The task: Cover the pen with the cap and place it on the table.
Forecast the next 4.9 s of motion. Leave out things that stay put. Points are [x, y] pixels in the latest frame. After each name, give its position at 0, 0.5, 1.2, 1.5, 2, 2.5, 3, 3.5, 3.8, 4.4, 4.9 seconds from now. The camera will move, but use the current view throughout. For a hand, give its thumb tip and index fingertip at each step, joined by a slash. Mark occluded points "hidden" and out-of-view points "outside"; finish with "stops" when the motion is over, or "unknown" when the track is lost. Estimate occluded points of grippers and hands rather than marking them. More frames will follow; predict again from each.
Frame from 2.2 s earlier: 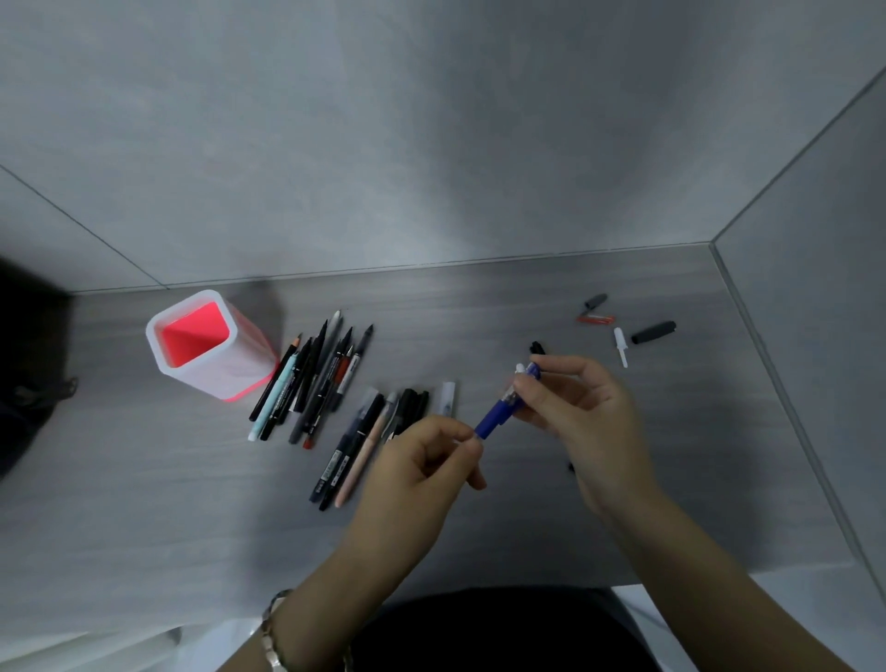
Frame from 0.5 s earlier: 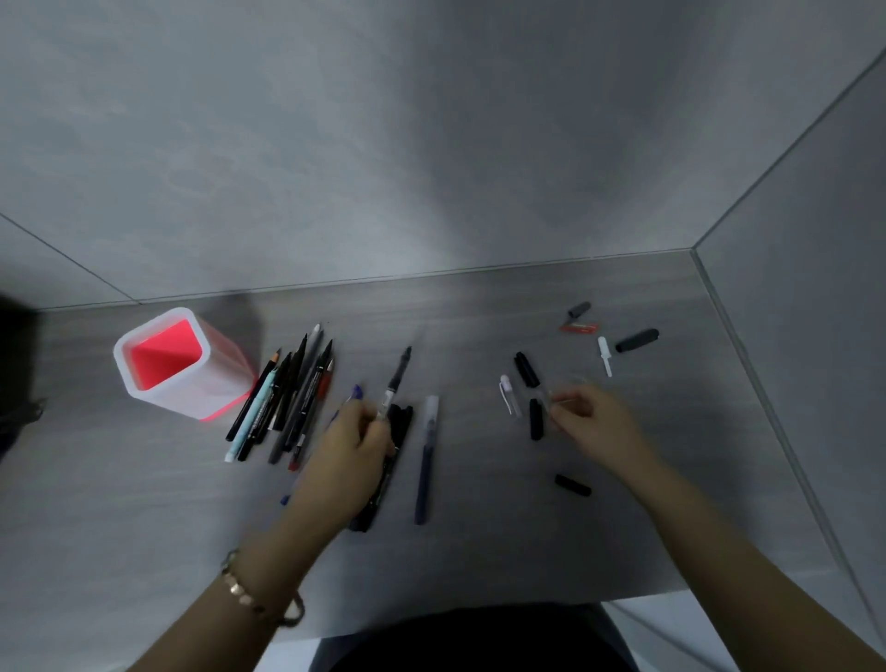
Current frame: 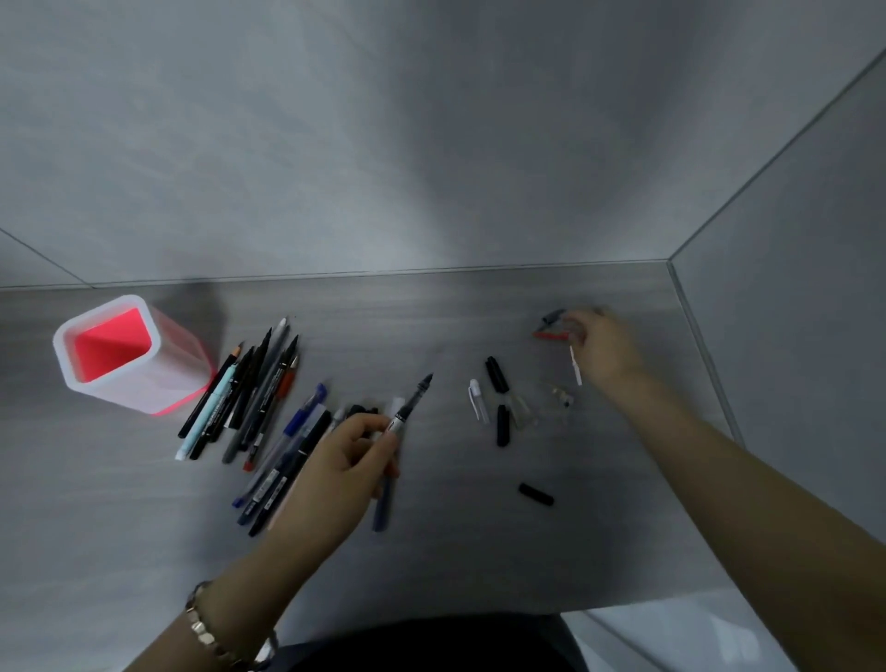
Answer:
silver and black rollerball pen: [393, 427] [398, 421] [384, 459] [391, 467] [434, 434] [428, 421] [411, 431] [396, 442] [348, 450] [264, 408] [338, 432]
small gray pen cap with clip: [552, 317] [560, 313] [555, 473] [547, 475] stops
clear pen cap with white clip: [478, 399] [478, 399] [478, 399] [478, 399] [478, 399] [478, 399] [478, 399] [474, 390] [491, 389] [477, 421] [544, 399]
black marker with white lettering: [251, 376] [251, 376] [251, 376] [251, 376] [251, 376] [251, 376] [251, 376] [251, 376] [251, 376] [307, 391] [373, 408]
left hand: [394, 429]/[408, 433] [395, 425]/[411, 431] [381, 458]/[398, 461] [387, 466]/[403, 474] [429, 440]/[440, 437] [422, 431]/[431, 428] [409, 439]/[419, 437] [396, 449]/[407, 445] [355, 455]/[363, 453] [276, 410]/[266, 420] [360, 436]/[357, 471]
right hand: [577, 329]/[564, 314] [557, 318]/[551, 309] [557, 457]/[554, 458] [559, 468]/[557, 460] [588, 384]/[587, 375] [573, 350]/[580, 365] [566, 365]/[566, 369] [473, 383]/[484, 378] [481, 405]/[481, 390] [467, 424]/[463, 428] [526, 400]/[518, 393]

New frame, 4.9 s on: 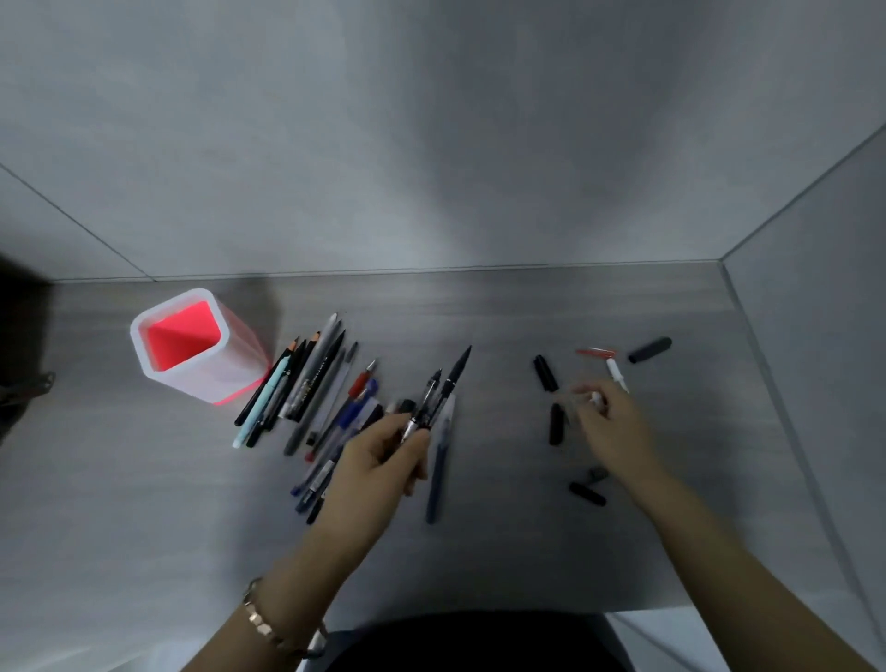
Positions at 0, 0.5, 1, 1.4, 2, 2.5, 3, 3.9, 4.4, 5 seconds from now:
silver and black rollerball pen: [413, 425] [415, 437] [438, 455] [442, 459] [443, 459] [414, 470] [380, 412] [501, 452] [490, 465] [367, 439]
large dark gray pen cap: [649, 349] [649, 349] [649, 349] [649, 349] [649, 349] [649, 349] [649, 349] [575, 366] [524, 423] [384, 407]
clear pen cap with white clip: [597, 399] [577, 372] [605, 415] [576, 432] [584, 441] [577, 448] [660, 370] [607, 397] [569, 440] [536, 442]
black marker with white lettering: [438, 403] [454, 422] [491, 449] [487, 461] [493, 464] [460, 462] [422, 458] [357, 451] stops
black marker cap with clip: [545, 373] [553, 368] [564, 401] [532, 425] [534, 427] [485, 432] [444, 418] [385, 397] stops
left hand: [424, 430]/[425, 464] [439, 442]/[446, 456] [466, 460]/[465, 483] [471, 464]/[469, 488] [477, 461]/[478, 502] [438, 464]/[438, 500] [399, 415]/[385, 401] [497, 456]/[518, 459] [487, 466]/[508, 481] [362, 460]/[362, 437]
right hand: [578, 399]/[568, 392] [544, 364]/[549, 348] [565, 396]/[568, 383] [531, 420]/[536, 413] [534, 423]/[529, 423] [539, 430]/[533, 425] [629, 359]/[627, 371] [557, 380]/[583, 346] [523, 424]/[533, 389] [508, 438]/[501, 424]

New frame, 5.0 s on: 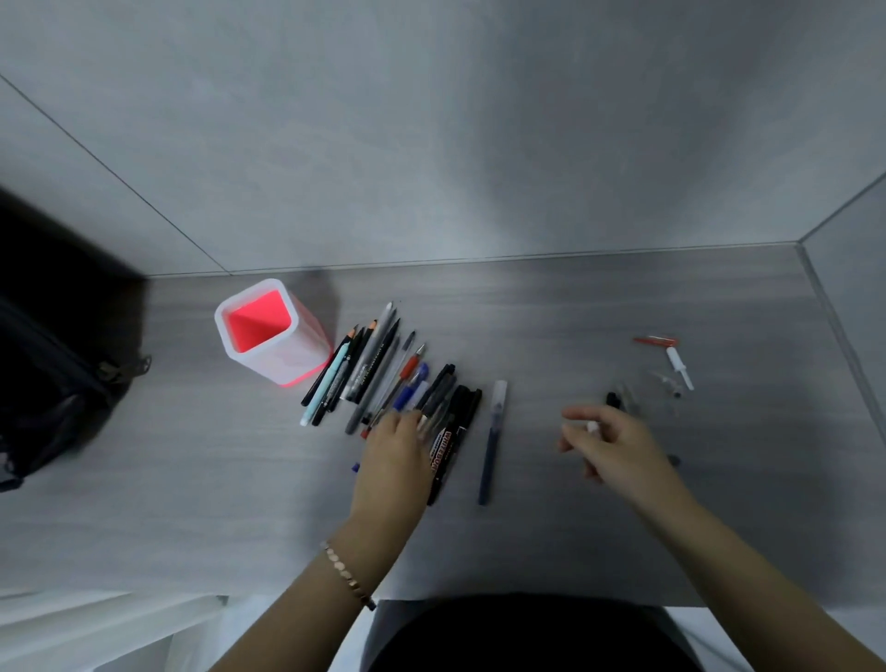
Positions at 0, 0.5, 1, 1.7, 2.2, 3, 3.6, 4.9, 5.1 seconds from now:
silver and black rollerball pen: [424, 420] [440, 427] stops
large dark gray pen cap: [439, 391] [456, 396] stops
clear pen cap with white clip: [592, 427] [644, 422] [669, 334] [657, 373] [642, 422] [615, 422] [600, 422] [622, 389] [619, 395]
red gel pen: [395, 389] [395, 389] [437, 373] [524, 450] [531, 464] [431, 429] [405, 412] stops
red pen cap: [656, 339] [656, 339] [649, 340] [617, 392] [585, 436] [461, 390] [422, 369] stops
mint green pen: [325, 384] [325, 384] [325, 384] [325, 384] [325, 384] [325, 384] [336, 366] [534, 467] [541, 473]
left hand: [418, 440]/[419, 419] [388, 381]/[389, 380] [441, 377]/[443, 382] [523, 456]/[540, 452] [539, 475]/[556, 465] [428, 443]/[440, 432] [325, 397]/[317, 382] [536, 471]/[549, 467] [546, 478]/[563, 473]
right hand: [563, 423]/[556, 409] [616, 416]/[607, 410] [645, 345]/[648, 333] [630, 379]/[621, 401] [592, 405]/[580, 426] [553, 410]/[536, 414] [570, 412]/[558, 409] [645, 390]/[625, 359] [639, 392]/[619, 359]

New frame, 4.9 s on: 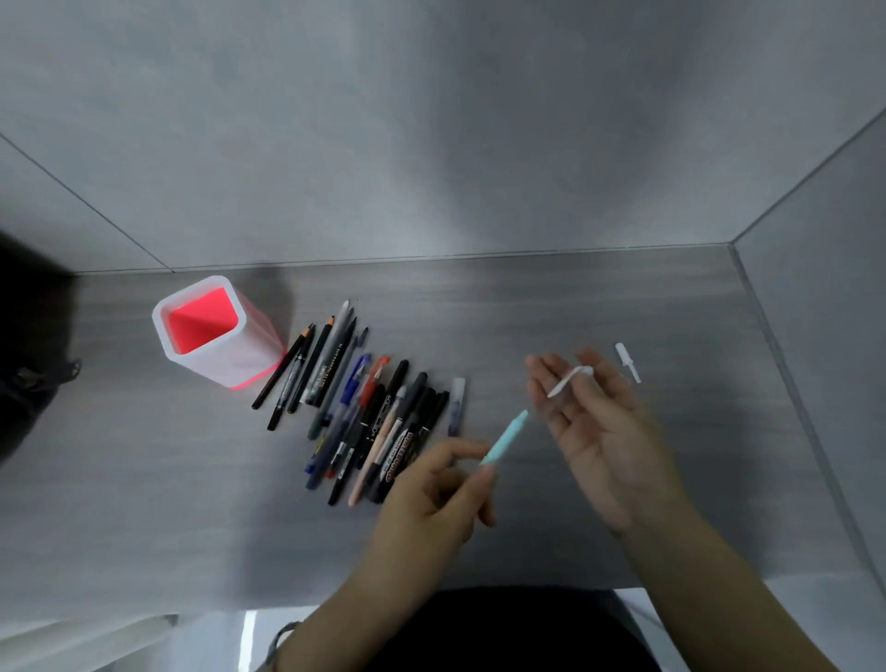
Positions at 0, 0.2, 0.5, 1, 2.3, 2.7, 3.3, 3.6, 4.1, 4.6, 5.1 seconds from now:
clear pen cap with white clip: [569, 382] [566, 388] [532, 413] [507, 428] [492, 406] stops
black fineliner pen: [334, 362] [334, 362] [334, 362] [334, 362] [343, 367] [343, 357] [452, 446] [479, 459] [493, 481] [484, 480] [457, 475]
gray gel pen: [332, 391] [332, 391] [332, 391] [332, 391] [335, 370] [336, 361] [411, 467] [434, 473] [442, 491] [432, 489] [413, 489]
wide black pen cap: [563, 400] [563, 400] [563, 400] [563, 400] [563, 400] [563, 400] [567, 400] [580, 399] [561, 423] [546, 436] [591, 455]
left hand: [489, 466]/[502, 461] [499, 472]/[514, 466] [504, 461]/[516, 459] [477, 463]/[485, 471] [346, 385]/[331, 394] [346, 362]/[345, 388] [438, 447]/[450, 458] [464, 456]/[470, 485] [481, 484]/[479, 500] [471, 470]/[473, 498] [449, 470]/[453, 489]
right hand: [589, 383]/[572, 353] [584, 384]/[566, 353] [540, 407]/[527, 380] [496, 427]/[496, 414] [517, 437]/[511, 427] [559, 435]/[551, 426] [557, 402]/[566, 386] [573, 392]/[584, 378] [552, 414]/[568, 401] [531, 428]/[532, 410] [627, 416]/[610, 411]

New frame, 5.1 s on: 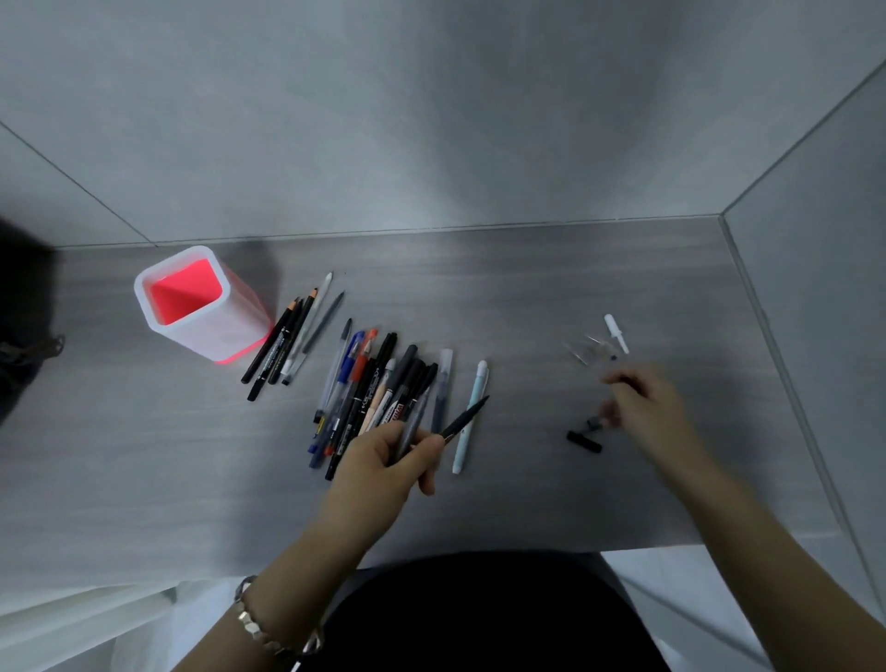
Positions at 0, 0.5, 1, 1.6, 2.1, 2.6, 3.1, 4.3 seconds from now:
small gray pen cap with clip: [595, 424] [595, 424] [595, 424] [595, 424] [595, 424] [595, 424] [595, 424] [535, 363]
black fineliner pen: [443, 438] [455, 445] [456, 432] [456, 437] [442, 424] [442, 420] [449, 408] [449, 408]
gray gel pen: [400, 454] [408, 461] [409, 449] [410, 455] [404, 448] [371, 435] [395, 433] [455, 432]
wide black pen cap: [574, 413] [607, 431] [603, 409] [565, 402] [558, 393] [501, 370] [631, 411] [588, 361]
slim black pen cap: [584, 442] [567, 413] [558, 376] [516, 375] [503, 368] [466, 371] [454, 377] [454, 377]
left hand: [436, 434]/[440, 454] [440, 443]/[446, 458] [442, 430]/[451, 444] [442, 437]/[454, 451] [448, 433]/[449, 458] [378, 442]/[401, 435] [408, 430]/[409, 404] [457, 441]/[473, 413]
right hand: [614, 383]/[597, 379] [565, 425]/[567, 422] [553, 382]/[539, 374] [507, 379]/[519, 355] [495, 374]/[505, 351] [461, 361]/[468, 344] [598, 408]/[594, 397] [541, 348]/[521, 358]

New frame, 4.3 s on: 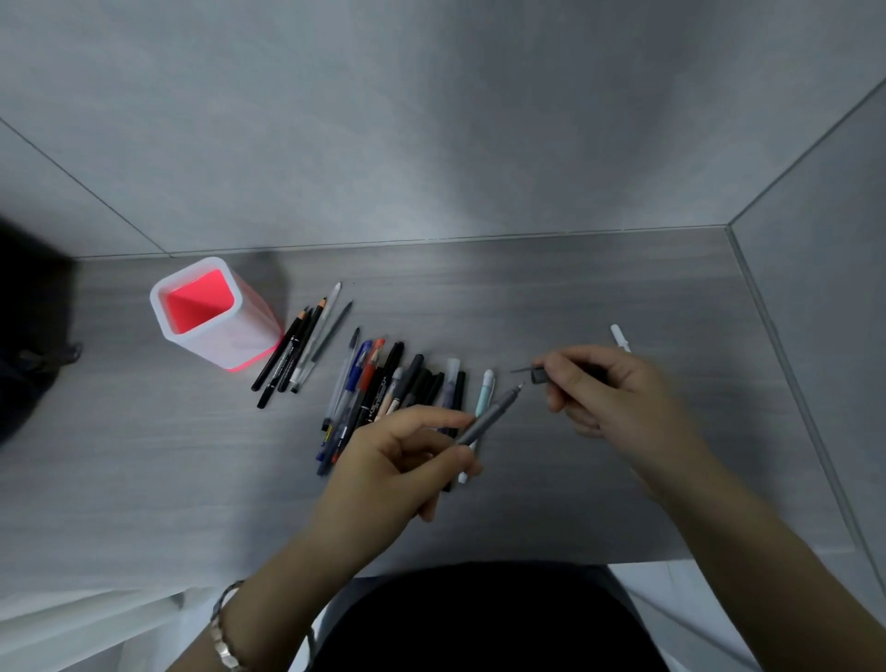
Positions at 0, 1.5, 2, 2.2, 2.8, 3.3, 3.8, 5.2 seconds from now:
small gray pen cap with clip: [541, 374] [477, 376] [453, 357] stops
gray gel pen: [461, 442] [447, 423] [447, 395] stops
wide black pen cap: [594, 373] [501, 361] [586, 399] [599, 390] [637, 365] [640, 391] [618, 404] [596, 365]
thin gray pen: [323, 345] [323, 345] [339, 334] [372, 335] [447, 410] [487, 435] [487, 456] [466, 393]
transparent pen cap: [609, 357] [609, 357] [609, 357] [609, 357] [609, 353] [578, 367] [549, 380] [566, 379]
left hand: [464, 450]/[480, 423] [345, 388]/[343, 373] [324, 351]/[317, 349] [373, 344]/[369, 347] [436, 416]/[450, 412] [476, 440]/[486, 453] [478, 456]/[486, 469] [459, 395]/[469, 407]
right hand: [547, 359]/[527, 369] [466, 348]/[475, 385] [555, 394]/[553, 389] [599, 373]/[586, 373] [617, 363]/[619, 360] [585, 373]/[586, 351] [551, 384]/[558, 362] [581, 362]/[586, 353]

